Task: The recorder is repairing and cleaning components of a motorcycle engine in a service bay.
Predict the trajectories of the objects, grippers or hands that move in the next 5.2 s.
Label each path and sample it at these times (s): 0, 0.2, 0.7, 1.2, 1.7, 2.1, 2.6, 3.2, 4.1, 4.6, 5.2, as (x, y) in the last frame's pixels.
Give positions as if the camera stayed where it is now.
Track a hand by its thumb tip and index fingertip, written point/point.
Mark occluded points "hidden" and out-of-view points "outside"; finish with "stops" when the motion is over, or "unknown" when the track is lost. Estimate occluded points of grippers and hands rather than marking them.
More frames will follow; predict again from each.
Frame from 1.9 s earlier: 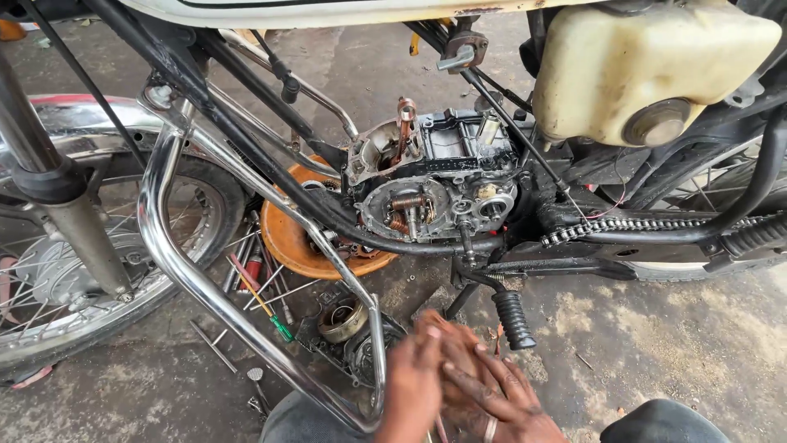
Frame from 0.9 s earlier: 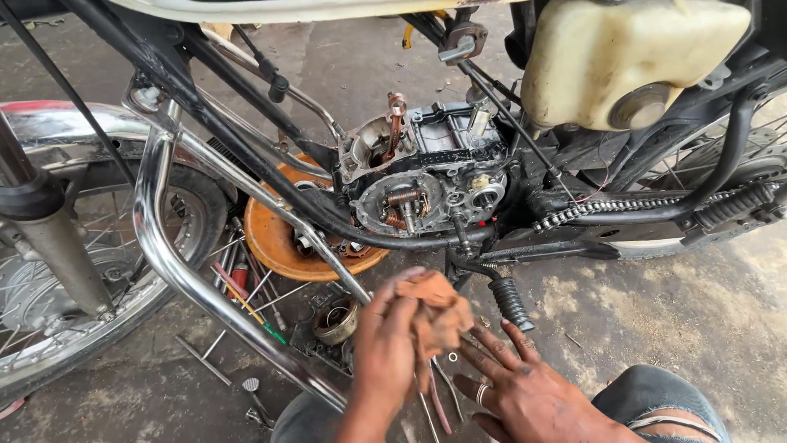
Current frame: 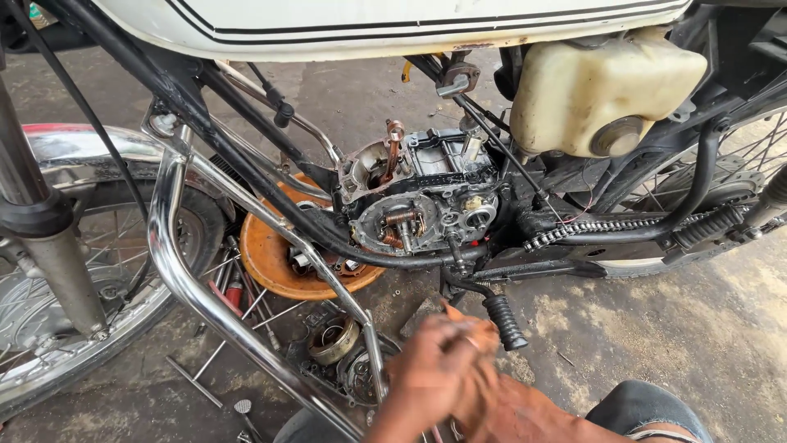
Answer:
orange cloth rag: (470, 345) (473, 373) (436, 309) (452, 251) (450, 244) (419, 245) (384, 246) (364, 245) (383, 196) (367, 215) (350, 237)
left hand: (480, 335)/(482, 332) (462, 358)/(459, 358) (418, 343)/(402, 303) (264, 294)/(157, 317) (279, 296)/(186, 301) (271, 296)/(197, 294) (281, 300)/(200, 292) (274, 300)/(214, 299) (274, 307)/(219, 300) (283, 309)/(227, 309) (278, 308)/(218, 304)
right hand: (482, 427)/(487, 427) (470, 415)/(465, 397) (450, 308)/(441, 311) (405, 246)/(436, 237) (423, 248)/(447, 236) (406, 261)/(411, 252) (379, 261)/(381, 253) (360, 259)/(369, 240) (368, 221)/(367, 206) (385, 253)/(377, 213) (365, 260)/(365, 252)

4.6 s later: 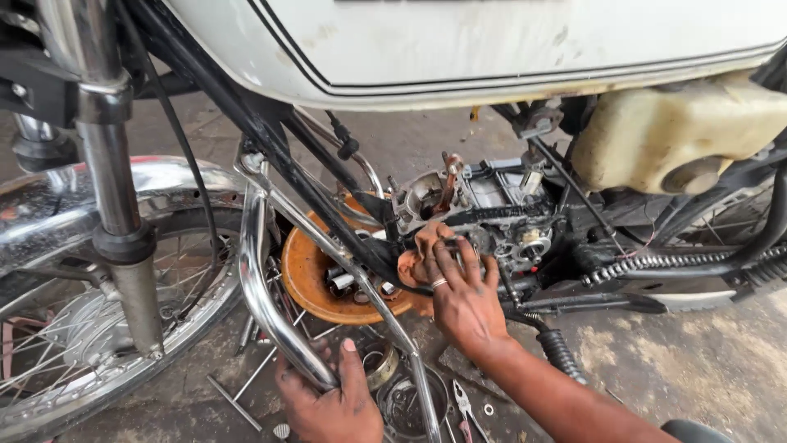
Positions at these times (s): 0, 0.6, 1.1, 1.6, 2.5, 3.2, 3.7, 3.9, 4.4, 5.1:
orange cloth rag: (421, 252) (402, 273) (496, 270) (472, 264) (468, 226) (476, 434) (494, 399) (477, 394) (414, 365) (557, 318)
left hand: (343, 352)/(288, 350) (343, 352)/(281, 347) (351, 353)/(286, 346) (349, 355)/(288, 346) (351, 354)/(290, 341) (356, 347)/(291, 340) (475, 390)/(477, 372) (474, 392)/(462, 364) (422, 358)/(423, 343) (497, 388)/(517, 390)
right hand: (439, 292)/(431, 251) (417, 298)/(416, 289) (516, 276)/(518, 271) (467, 291)/(483, 249) (456, 242)/(459, 225) (492, 421)/(485, 416) (535, 408)/(514, 390) (484, 409)/(476, 377) (514, 383)/(502, 375) (492, 381)/(499, 347)

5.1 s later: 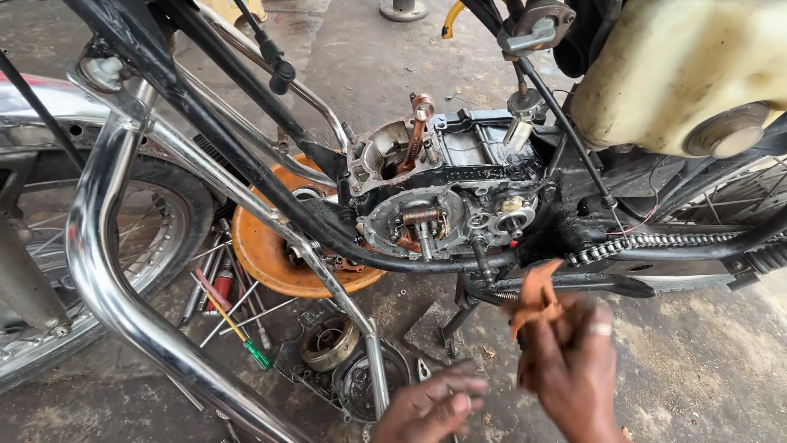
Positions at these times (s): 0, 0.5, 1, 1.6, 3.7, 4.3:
orange cloth rag: (537, 314) (460, 279) (445, 356) (409, 387) hidden (132, 413)
left hand: (458, 398)/(484, 394) (429, 370)/(431, 358) (419, 356)/(421, 358) (385, 378)/(370, 328) unknown
right hand: (453, 388)/(465, 347) (463, 273)/(466, 279) (456, 364)/(447, 343) outside/(443, 418) (400, 381)/(414, 387) (397, 391)/(407, 398)

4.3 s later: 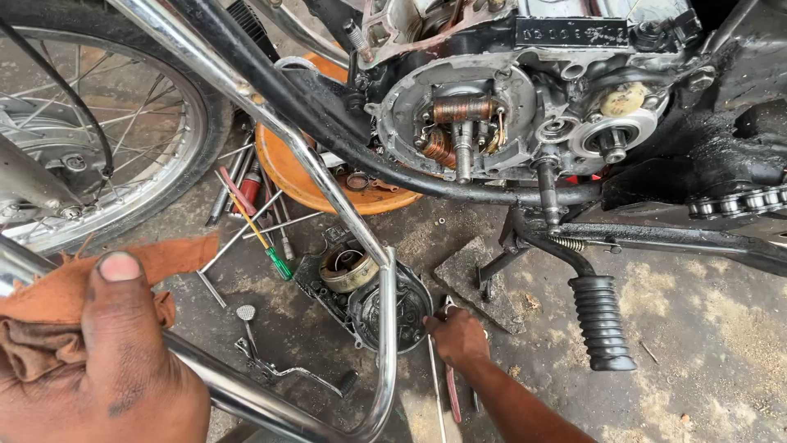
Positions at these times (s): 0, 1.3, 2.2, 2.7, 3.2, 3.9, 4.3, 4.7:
orange cloth rag: (68, 314) (89, 338) outside (452, 310) (405, 307) (407, 297) (394, 297) (440, 306)
round metal flywheel rotor: (348, 267) (333, 270) (443, 359) (546, 417) (455, 391) (463, 381) (456, 362) (486, 400)
thin metal ring: (349, 260) (349, 260) (457, 320) (585, 392) (523, 363) (606, 422) hidden hidden
left hand: (131, 269)/(139, 285) (128, 282)/outside (91, 292)/outside (502, 339)/(480, 337) (448, 336)/(445, 291) (436, 308)/(421, 266) (421, 301)/(408, 256) (465, 326)/(436, 271)
right hand: (427, 318)/(437, 327) (349, 260)/(373, 286) (471, 349)/(506, 308) (608, 374)/(606, 316) (540, 368)/(550, 298) (646, 434)/(651, 423) (589, 425)/(580, 396) (484, 406)/(472, 348)

